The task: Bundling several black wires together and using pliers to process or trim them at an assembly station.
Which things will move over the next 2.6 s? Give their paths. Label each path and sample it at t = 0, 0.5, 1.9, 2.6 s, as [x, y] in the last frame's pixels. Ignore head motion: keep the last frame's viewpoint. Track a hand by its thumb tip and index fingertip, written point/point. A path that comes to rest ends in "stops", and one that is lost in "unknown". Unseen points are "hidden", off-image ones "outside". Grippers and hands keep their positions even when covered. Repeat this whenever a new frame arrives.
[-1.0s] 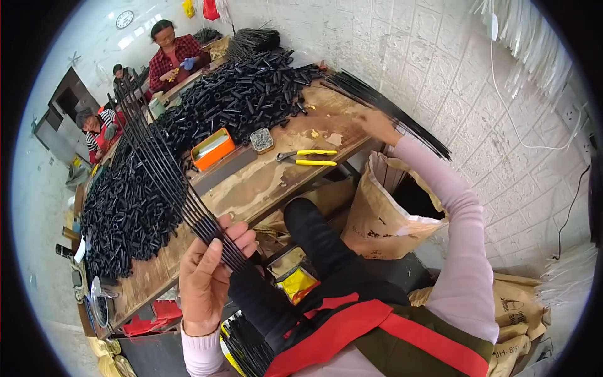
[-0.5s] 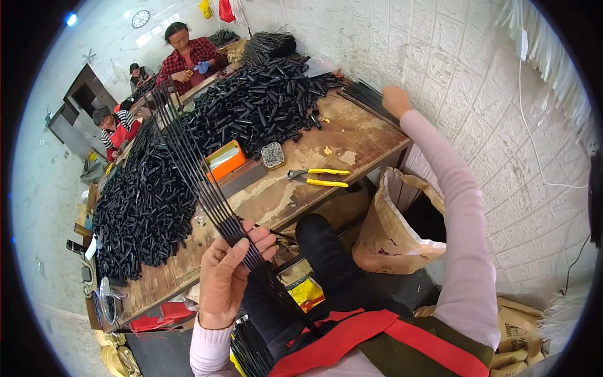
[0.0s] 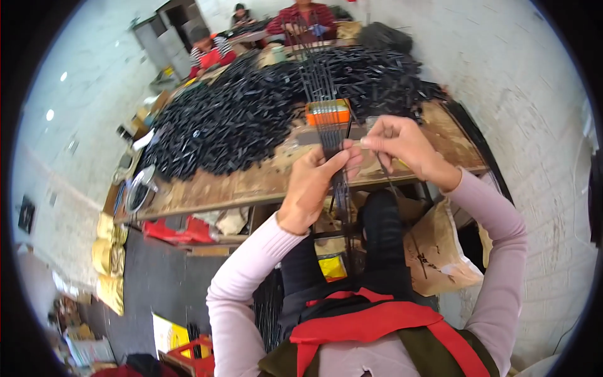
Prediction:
bundle of black wires: [332, 146] [295, 163] [327, 171] [322, 151]
left hand: [345, 152]/[350, 145] [308, 172]/[313, 163] [313, 137]/[336, 142] [316, 160]/[319, 152]
right hand: [366, 143]/[373, 145] [315, 185]/[323, 183] [331, 218]/[326, 213] [322, 196]/[318, 190]

